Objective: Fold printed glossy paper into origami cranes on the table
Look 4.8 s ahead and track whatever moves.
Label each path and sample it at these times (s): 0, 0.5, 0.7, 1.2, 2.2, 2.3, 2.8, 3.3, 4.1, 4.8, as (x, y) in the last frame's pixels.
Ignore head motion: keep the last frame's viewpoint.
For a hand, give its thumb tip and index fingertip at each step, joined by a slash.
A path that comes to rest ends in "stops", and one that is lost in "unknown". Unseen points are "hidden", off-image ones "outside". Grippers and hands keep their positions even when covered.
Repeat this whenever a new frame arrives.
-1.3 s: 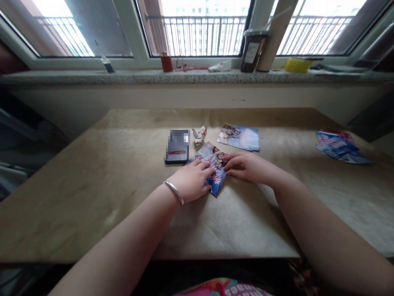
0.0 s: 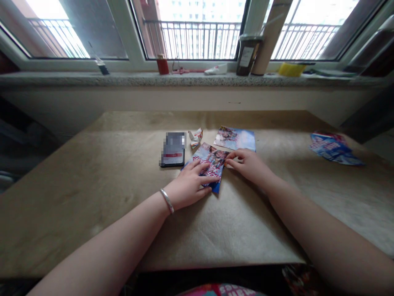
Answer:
left hand: (210, 189)/(219, 180) (212, 190)/(217, 176) (212, 189)/(215, 169) (213, 189)/(218, 172) (213, 188)/(216, 168) (213, 189)/(216, 168) (215, 189)/(217, 170) (215, 189)/(214, 168) (209, 185)/(212, 149) (210, 174)/(208, 146)
right hand: (227, 160)/(226, 162) (225, 163)/(223, 154) (225, 163)/(225, 155) (225, 164)/(231, 165) (226, 163)/(227, 164) (226, 162)/(226, 162) (225, 165)/(224, 162) (226, 167)/(223, 163) (224, 168)/(223, 171) (223, 166)/(220, 165)

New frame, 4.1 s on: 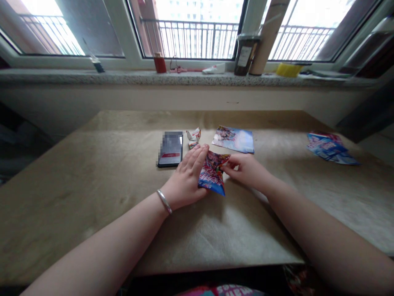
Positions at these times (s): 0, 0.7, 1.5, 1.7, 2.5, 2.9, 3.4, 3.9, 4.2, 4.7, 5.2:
partly folded glossy printed paper: (212, 170) (208, 163) (212, 155) (210, 157) (213, 157) (213, 161) (212, 160) (213, 160) (213, 162) (212, 164) (212, 165)
left hand: (207, 186)/(210, 149) (208, 174)/(206, 146) (211, 171)/(212, 158) (210, 169)/(210, 165) (207, 166)/(207, 163) (203, 164)/(205, 162) (204, 164)/(204, 162) (203, 165)/(204, 164) (204, 167)/(206, 166) (209, 169)/(208, 170) (211, 172)/(210, 172)
right hand: (222, 168)/(221, 171) (221, 166)/(218, 165) (225, 162)/(222, 162) (222, 165)/(219, 165) (224, 166)/(220, 165) (224, 166)/(221, 163) (224, 164)/(222, 165) (225, 164)/(223, 165) (225, 165)/(224, 167) (220, 169)/(219, 171) (217, 172)/(215, 174)

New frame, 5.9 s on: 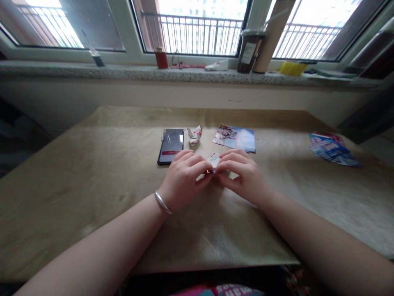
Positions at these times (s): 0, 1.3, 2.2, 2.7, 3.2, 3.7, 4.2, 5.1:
left hand: (212, 173)/(210, 174) (211, 174)/(208, 179) (212, 173)/(207, 179) (211, 173)/(208, 177) (201, 165)/(206, 163) (197, 162)/(203, 157) (201, 164)/(209, 155) (202, 168)/(199, 163)
right hand: (219, 173)/(217, 175) (220, 174)/(221, 176) (220, 172)/(222, 173) (221, 171)/(222, 172) (226, 165)/(228, 167) (219, 172)/(219, 174) (226, 162)/(221, 158) (223, 175)/(222, 177)

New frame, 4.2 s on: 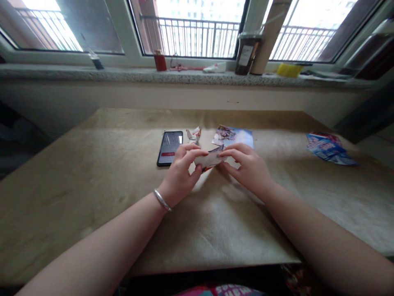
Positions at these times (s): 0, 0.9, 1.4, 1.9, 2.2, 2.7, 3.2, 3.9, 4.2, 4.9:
left hand: (200, 164)/(207, 155) (201, 168)/(198, 163) (204, 174)/(199, 174) (208, 183)/(212, 185) (205, 185)/(212, 188) (207, 184)/(213, 187) (206, 184)/(213, 185) (207, 185)/(214, 183) (207, 185)/(218, 183) (206, 190)/(218, 182)
right hand: (224, 162)/(220, 158) (221, 175)/(221, 177) (224, 173)/(223, 175) (224, 173)/(222, 174) (225, 173)/(221, 175) (222, 175)/(217, 175) (222, 170)/(218, 171) (220, 166)/(219, 165) (224, 162)/(221, 161) (224, 160)/(223, 159)

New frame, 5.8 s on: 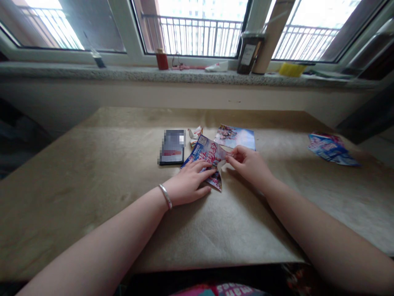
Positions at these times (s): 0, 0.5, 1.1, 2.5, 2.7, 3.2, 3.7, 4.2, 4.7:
left hand: (211, 189)/(217, 172) (211, 188)/(217, 174) (211, 185)/(216, 158) (211, 174)/(214, 151) (211, 171)/(213, 151) (213, 168)/(214, 156) (209, 167)/(210, 154) (211, 167)/(210, 156) (212, 165)/(212, 160)
right hand: (226, 158)/(230, 160) (225, 162)/(226, 159) (224, 163)/(224, 157) (221, 164)/(220, 164) (223, 166)/(218, 163) (221, 167)/(219, 164) (219, 171)/(216, 163) (223, 167)/(220, 164) (226, 164)/(222, 163)

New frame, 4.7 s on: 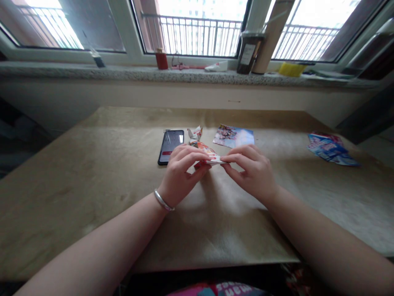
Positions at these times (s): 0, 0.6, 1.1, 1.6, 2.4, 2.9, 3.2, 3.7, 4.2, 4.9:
left hand: (211, 166)/(211, 161) (209, 166)/(210, 163) (207, 164)/(207, 162) (211, 168)/(210, 167) (211, 169)/(209, 169) (213, 171)/(209, 172) stops
right hand: (225, 165)/(221, 163) (226, 164)/(224, 164) (226, 165)/(224, 164) (224, 167)/(222, 168) (222, 169)/(220, 169) (220, 170)/(220, 172) (219, 171)/(218, 173) (219, 172)/(219, 173) (220, 170)/(219, 173) (220, 169)/(220, 171)

